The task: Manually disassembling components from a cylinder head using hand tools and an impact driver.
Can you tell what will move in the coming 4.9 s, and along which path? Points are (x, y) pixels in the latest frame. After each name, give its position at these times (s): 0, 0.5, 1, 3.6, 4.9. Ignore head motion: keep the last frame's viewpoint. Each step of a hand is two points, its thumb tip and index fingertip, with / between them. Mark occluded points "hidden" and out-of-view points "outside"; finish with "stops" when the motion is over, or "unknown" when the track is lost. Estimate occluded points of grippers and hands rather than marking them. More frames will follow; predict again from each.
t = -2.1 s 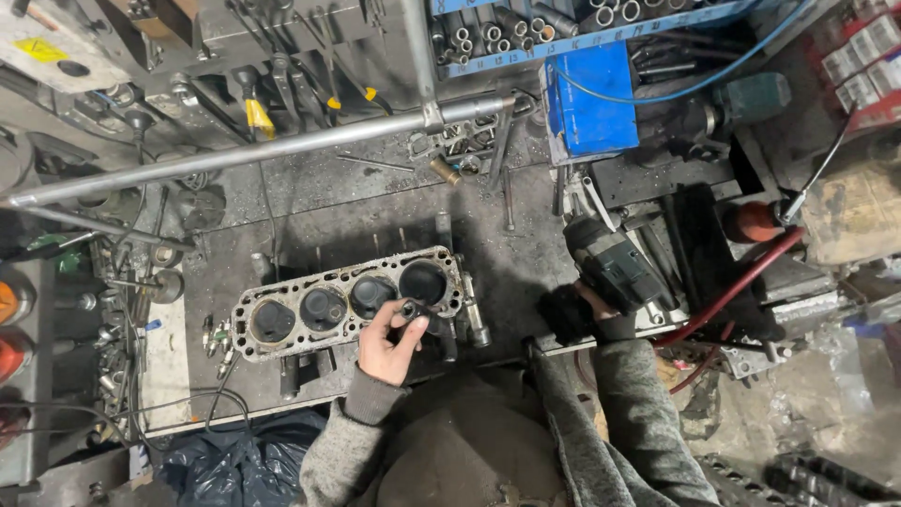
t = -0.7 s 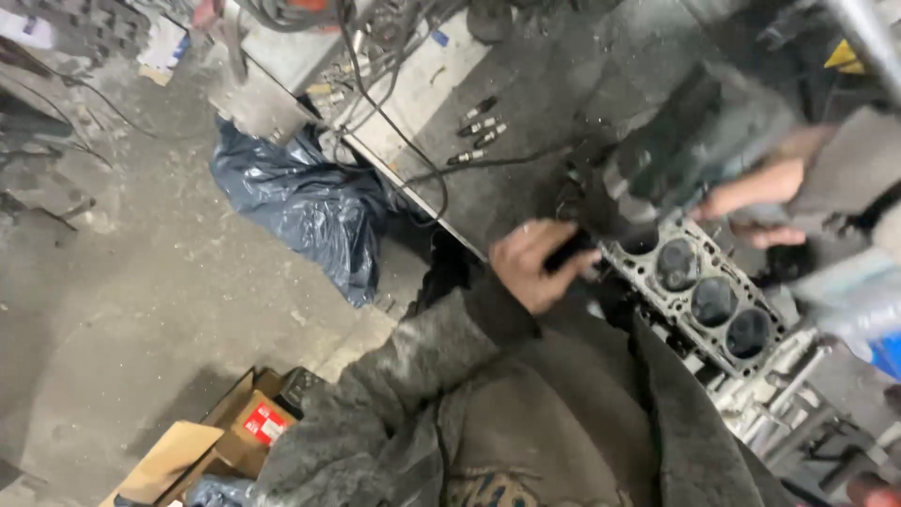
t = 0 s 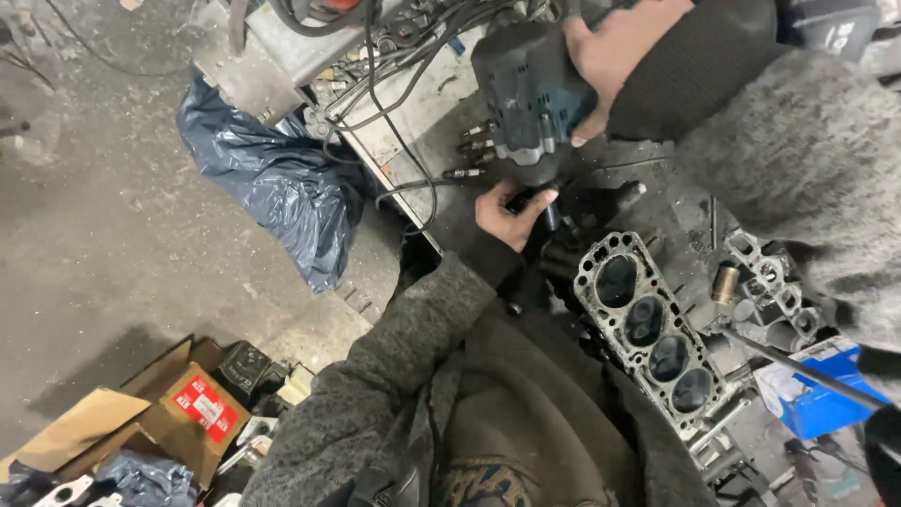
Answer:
teal cordless impact driver: (535, 99) (502, 118) (524, 115) hidden (736, 430)
black deep socket: (552, 211) (561, 218) (554, 212) hidden (730, 389)
left hand: (554, 193)/(537, 185) (550, 202)/(541, 197) (565, 223)/(556, 208) (509, 127)/(472, 87) (751, 420)/(754, 400)
right hand: (578, 99)/outside (534, 81)/(539, 61) (551, 102)/(546, 78) unknown

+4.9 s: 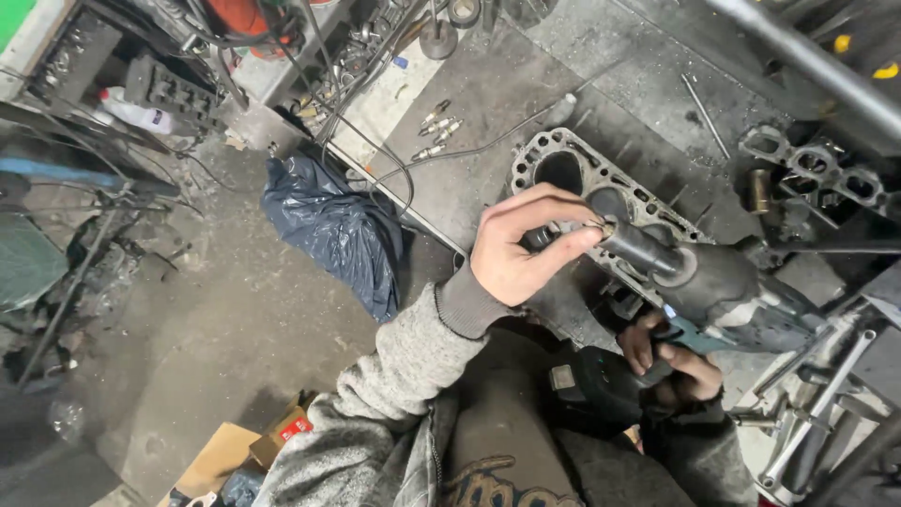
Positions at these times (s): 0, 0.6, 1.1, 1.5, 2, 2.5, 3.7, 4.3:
teal cordless impact driver: (711, 317) (633, 276) (747, 360) (800, 435) (726, 370) (762, 382) stops
black deep socket: (641, 251) (530, 179) (580, 145) (705, 364) (754, 416) (754, 430) (736, 376) (664, 341)
left hand: (593, 239)/(592, 220) (490, 168)/(493, 158) (529, 103)/(534, 99) (706, 369)/(717, 361) (740, 427)/(774, 429) (753, 439)/(801, 449) (725, 403)/(757, 375) (647, 343)/(638, 326)
right hand: (671, 351)/(650, 324) (589, 295)/(573, 275) (700, 373)/(683, 341) (788, 423)/(765, 409) (732, 362)/(716, 362) (701, 393)/(748, 368) (688, 358)/(715, 333) (627, 341)/(661, 317)

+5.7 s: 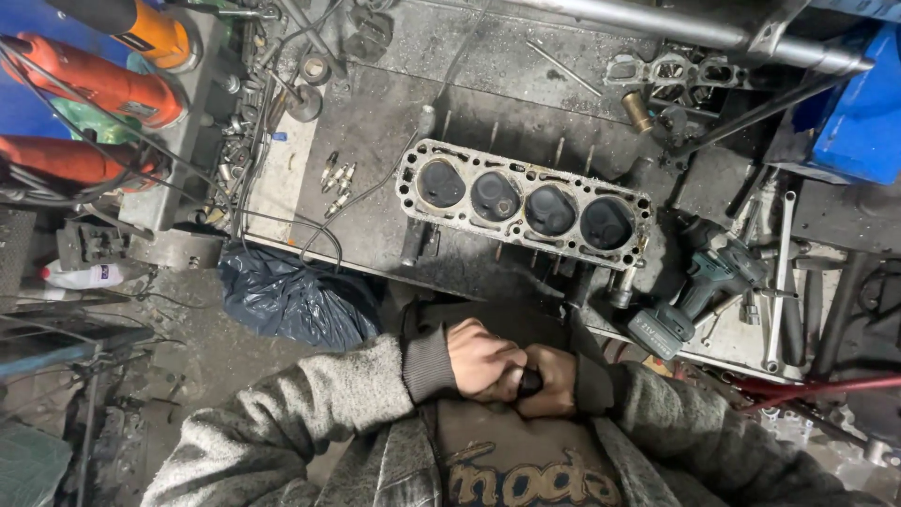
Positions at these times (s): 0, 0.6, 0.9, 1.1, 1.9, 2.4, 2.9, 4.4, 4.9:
black deep socket: (528, 380) (523, 350) (510, 343) (509, 348) (549, 340) (588, 334) (503, 288) (461, 341) (416, 299)
left hand: (516, 375)/(518, 358) (500, 324)/(498, 329) (492, 301)/(504, 312) (494, 298)/(509, 311) (558, 351)/(552, 326) (593, 344)/(588, 326) (511, 297)/(494, 281) (463, 340)/(457, 320) (419, 310)/(419, 281)
right hand: (522, 406)/(517, 396) (512, 377)/(503, 346) (510, 360)/(508, 317) (512, 369)/(508, 326) (547, 367)/(562, 334) (603, 396)/(603, 361) (637, 371)/(636, 351) (472, 340)/(475, 334) (419, 296)/(426, 291)

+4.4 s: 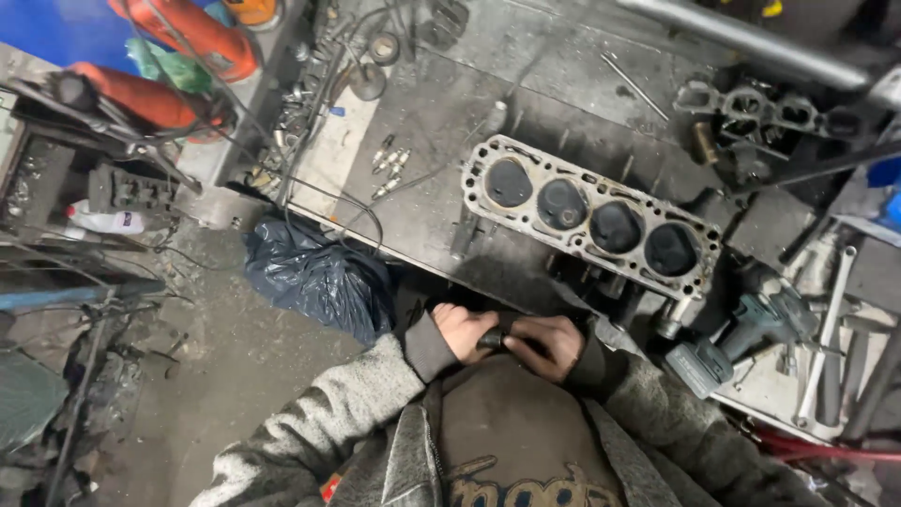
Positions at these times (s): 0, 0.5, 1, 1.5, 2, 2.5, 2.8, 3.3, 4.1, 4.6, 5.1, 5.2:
black deep socket: (493, 339) (454, 290) (446, 197) (395, 181) (440, 268) (618, 408) (691, 459) (724, 444) (775, 418) (795, 419) (744, 430) (748, 430)
left hand: (491, 339)/(488, 318) (452, 302)/(456, 274) (458, 210)/(460, 180) (408, 204)/(392, 165) (449, 285)/(445, 261) (623, 424)/(617, 396) (694, 486)/(694, 455) (727, 458)/(731, 431) (770, 434)/(773, 403) (803, 440)/(795, 397) (772, 444)/(740, 402) (786, 450)/(760, 406)
right hand: (509, 340)/(512, 335) (464, 288)/(469, 284) (456, 196)/(463, 189) (415, 186)/(417, 172) (452, 269)/(460, 264) (628, 413)/(629, 407) (693, 471)/(689, 461) (737, 443)/(734, 442) (793, 421)/(789, 420) (827, 423)/(818, 412) (769, 428)/(765, 417) (764, 444)/(764, 421)

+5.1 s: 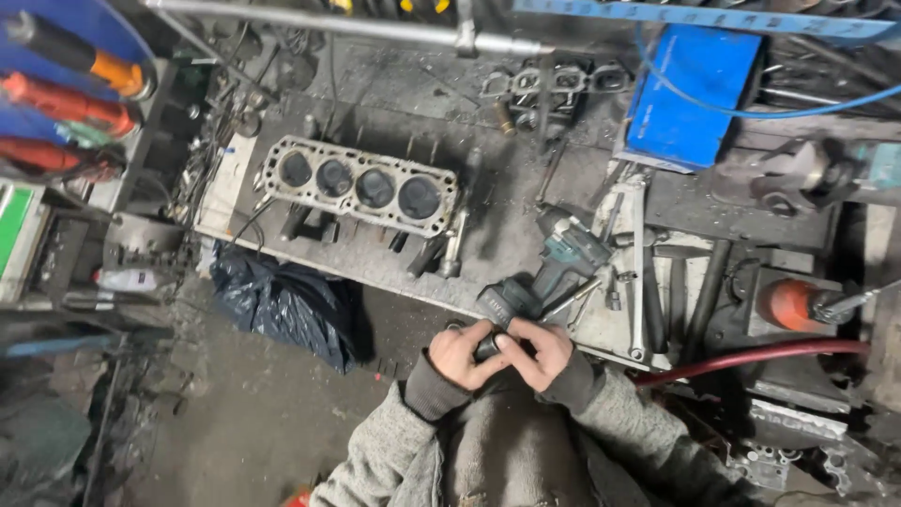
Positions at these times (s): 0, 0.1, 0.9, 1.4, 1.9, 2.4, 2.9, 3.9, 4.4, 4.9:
black deep socket: (489, 345) (472, 338) (412, 333) (406, 345) (409, 342) (419, 343) (425, 345) (438, 343) (444, 356) (467, 355)
left hand: (508, 352)/(493, 323) (490, 347)/(479, 316) (404, 317)/(415, 321) (391, 302)/(405, 331) (393, 304)/(412, 309) (403, 309)/(420, 319) (407, 306)/(421, 319) (425, 338)/(420, 341) (424, 346)/(417, 354) (428, 381)/(429, 316)
right hand: (505, 339)/(511, 333) (490, 350)/(497, 333) (386, 348)/(379, 319) (383, 351)/(379, 320) (395, 353)/(389, 318) (404, 354)/(401, 319) (408, 348)/(405, 332) (439, 359)/(437, 326) (434, 371)/(440, 352) (440, 368)/(449, 363)

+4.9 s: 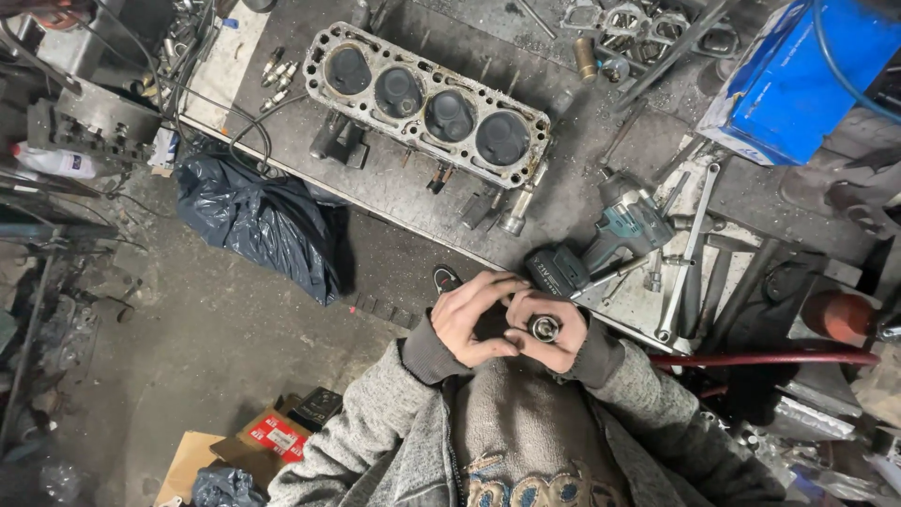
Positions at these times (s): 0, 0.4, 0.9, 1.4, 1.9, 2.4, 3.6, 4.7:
black deep socket: (543, 328) (547, 331) (543, 337) (533, 320) (510, 312) (494, 315) (616, 309) (533, 285)
steel hammer: (719, 272) (719, 272) (719, 272) (719, 272) (719, 272) (719, 272) (708, 261) (574, 292)
left hand: (520, 357)/(519, 283) (524, 364)/(526, 287) (514, 369)/(522, 292) (505, 334)/(503, 271) (516, 326)/(510, 281) (512, 329)/(503, 292) (628, 329)/(622, 294) (543, 291)/(518, 284)
right hand: (511, 337)/(523, 333) (516, 335)/(527, 333) (513, 341)/(524, 338) (516, 326)/(511, 319) (502, 314)/(511, 300) (502, 315)/(499, 306) (687, 281)/(715, 275) (570, 311)/(583, 299)

